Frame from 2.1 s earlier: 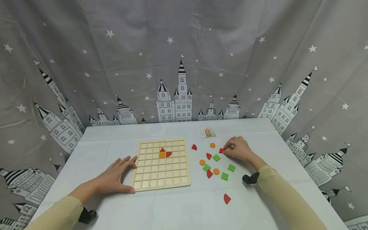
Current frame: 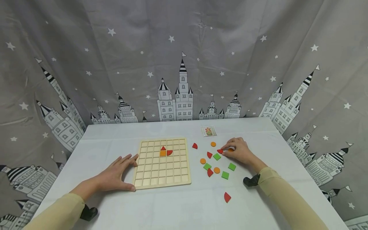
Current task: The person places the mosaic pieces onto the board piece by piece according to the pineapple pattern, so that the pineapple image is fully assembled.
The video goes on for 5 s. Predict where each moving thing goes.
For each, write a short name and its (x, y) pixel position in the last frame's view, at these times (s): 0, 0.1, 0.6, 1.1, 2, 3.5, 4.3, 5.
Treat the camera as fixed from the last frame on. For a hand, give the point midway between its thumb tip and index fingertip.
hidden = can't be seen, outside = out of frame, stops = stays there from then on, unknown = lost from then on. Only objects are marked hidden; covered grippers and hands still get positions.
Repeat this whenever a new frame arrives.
red quarter-circle mosaic piece: (220, 151) (220, 151) (200, 145) (163, 151) (157, 154) stops
right hand: (215, 151) (215, 151) (195, 147) (159, 152) (151, 154) (193, 151) (223, 149) (225, 150)

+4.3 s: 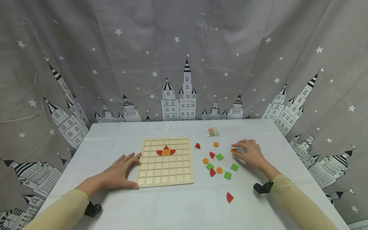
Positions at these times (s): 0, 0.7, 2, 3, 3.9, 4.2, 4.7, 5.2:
orange round mosaic piece: (234, 151) (234, 151) (219, 148) (173, 157) (165, 158) stops
right hand: (225, 150) (227, 150) (212, 148) (166, 157) (159, 158) (159, 158) (168, 154) (192, 147)

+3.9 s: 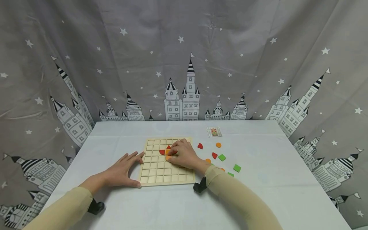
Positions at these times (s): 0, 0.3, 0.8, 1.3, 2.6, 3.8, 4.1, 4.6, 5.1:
right hand: (162, 157) (162, 157) (171, 154) (195, 147) (209, 155) (205, 156) stops

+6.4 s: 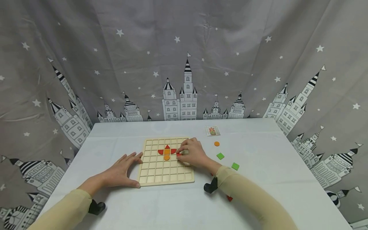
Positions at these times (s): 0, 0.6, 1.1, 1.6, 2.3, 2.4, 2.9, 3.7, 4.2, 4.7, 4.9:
right hand: (170, 156) (165, 157) (167, 156) (168, 157) (187, 149) (191, 149) (198, 146) (192, 145) (195, 149) stops

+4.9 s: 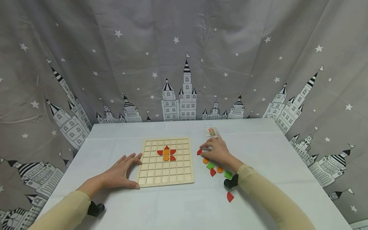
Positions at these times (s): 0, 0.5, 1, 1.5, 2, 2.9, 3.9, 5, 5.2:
red quarter-circle mosaic piece: (200, 152) (200, 153) (199, 153) (188, 151) (165, 158) (160, 159) stops
right hand: (194, 151) (194, 152) (194, 152) (182, 151) (161, 157) (155, 158) (163, 155) (211, 152) (213, 155)

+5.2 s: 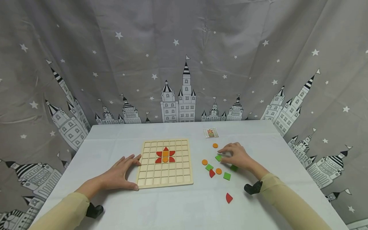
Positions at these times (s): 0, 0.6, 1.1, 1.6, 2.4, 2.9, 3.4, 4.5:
green square mosaic piece: (219, 158) (218, 158) (219, 158) (218, 159) (201, 155) (174, 164) (165, 166) (165, 166)
right hand: (212, 156) (213, 157) (214, 158) (214, 158) (196, 155) (170, 163) (161, 165) (175, 157)

